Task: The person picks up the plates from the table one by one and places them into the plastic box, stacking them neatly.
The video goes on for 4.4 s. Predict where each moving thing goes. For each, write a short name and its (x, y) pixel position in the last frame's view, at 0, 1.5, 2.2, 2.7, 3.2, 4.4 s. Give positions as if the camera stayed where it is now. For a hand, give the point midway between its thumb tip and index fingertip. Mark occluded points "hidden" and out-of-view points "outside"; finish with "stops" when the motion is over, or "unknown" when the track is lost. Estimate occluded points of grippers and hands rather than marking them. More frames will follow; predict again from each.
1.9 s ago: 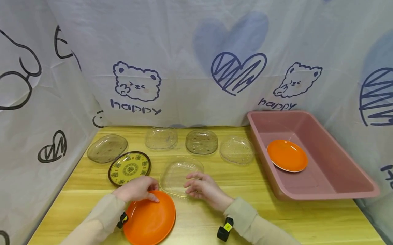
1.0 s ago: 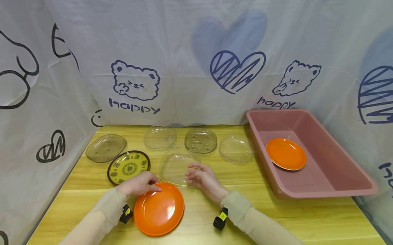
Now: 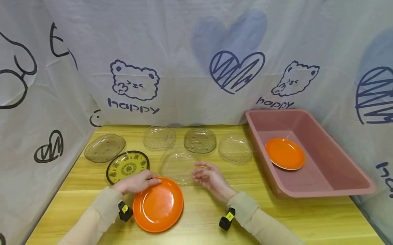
orange plate: (158, 205) (192, 173) (202, 165) (207, 164) (212, 164) (217, 167)
left hand: (161, 181) (185, 156) (189, 151) (192, 150) (196, 152) (202, 154)
right hand: (195, 167) (213, 163) (220, 158) (221, 155) (221, 159) (224, 162)

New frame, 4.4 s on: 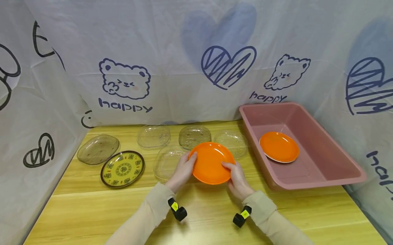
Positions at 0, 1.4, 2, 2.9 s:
orange plate: (212, 163) (221, 161) (231, 152) (256, 136)
left hand: (197, 151) (197, 147) (202, 146) (222, 140)
right hand: (219, 158) (230, 157) (240, 148) (264, 134)

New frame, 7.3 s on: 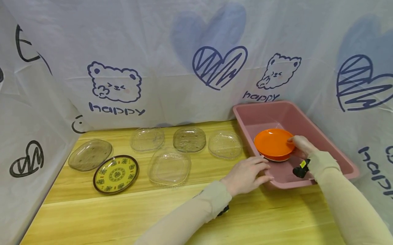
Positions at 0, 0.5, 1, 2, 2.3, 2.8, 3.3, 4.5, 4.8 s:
left hand: (266, 170) (266, 170) (266, 170) (265, 170) (257, 166) (232, 154) (204, 143) (133, 145) (124, 149)

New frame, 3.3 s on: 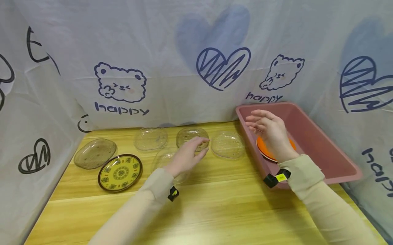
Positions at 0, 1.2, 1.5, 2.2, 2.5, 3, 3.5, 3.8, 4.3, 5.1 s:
yellow patterned plate with brown rim: (120, 172) (120, 172) (120, 172) (120, 172) (120, 172) (121, 173) (122, 173) (123, 173) (125, 173) (129, 174)
left hand: (207, 143) (137, 144) (129, 148) (124, 153) (122, 153) (122, 153) (122, 154) (122, 154) (123, 155) (126, 161)
right hand: (249, 117) (194, 147) (187, 154) (179, 162) (178, 163) (177, 164) (175, 166) (175, 167) (175, 168) (173, 169)

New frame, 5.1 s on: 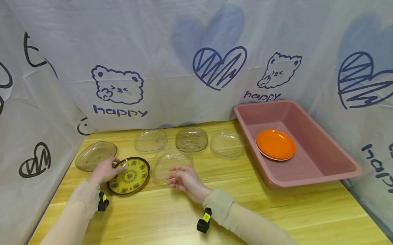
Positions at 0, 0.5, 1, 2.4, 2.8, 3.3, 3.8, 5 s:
yellow patterned plate with brown rim: (128, 176) (129, 176) (130, 177) (126, 172) (127, 165) (138, 156) (158, 150) (193, 156)
left hand: (126, 163) (124, 169) (121, 169) (118, 159) (117, 152) (127, 143) (148, 137) (179, 143)
right hand: (172, 170) (169, 172) (168, 173) (170, 173) (173, 170) (182, 164) (193, 157) (210, 150)

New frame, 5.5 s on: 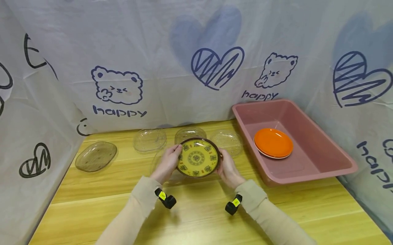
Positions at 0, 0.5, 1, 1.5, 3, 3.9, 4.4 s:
yellow patterned plate with brown rim: (196, 158) (200, 161) (201, 163) (202, 162) (215, 153) (238, 139) (255, 131)
left hand: (182, 144) (186, 147) (185, 147) (188, 147) (191, 138) (205, 135) (218, 136)
right hand: (211, 148) (210, 151) (209, 154) (211, 154) (225, 148) (247, 135) (262, 129)

